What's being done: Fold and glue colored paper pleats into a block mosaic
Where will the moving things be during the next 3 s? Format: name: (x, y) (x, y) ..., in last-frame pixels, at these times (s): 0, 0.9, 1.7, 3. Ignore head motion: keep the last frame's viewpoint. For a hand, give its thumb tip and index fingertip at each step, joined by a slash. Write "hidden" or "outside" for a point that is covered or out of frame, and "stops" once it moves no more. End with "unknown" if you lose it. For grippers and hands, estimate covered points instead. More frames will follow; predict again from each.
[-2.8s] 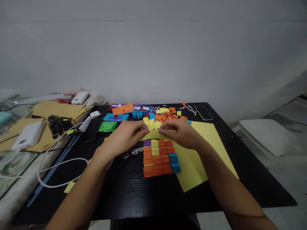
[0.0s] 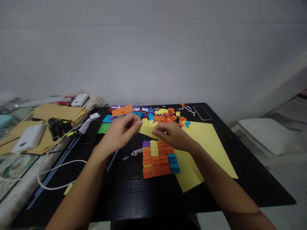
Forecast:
folded yellow paper strip: (151, 133) (157, 147) (164, 150) (148, 131)
left hand: (143, 122)/(140, 128) (147, 140)/(147, 144) (148, 129)/(146, 133) (127, 118)/(125, 122)
right hand: (152, 132)/(155, 138) (151, 142)/(155, 148) (151, 135)/(153, 136) (179, 107)/(182, 110)

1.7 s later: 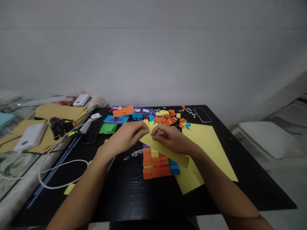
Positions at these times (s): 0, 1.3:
folded yellow paper strip: (165, 151) (149, 132)
left hand: (149, 130)/(147, 134) (128, 119)/(127, 123)
right hand: (151, 136)/(154, 137) (180, 109)/(182, 112)

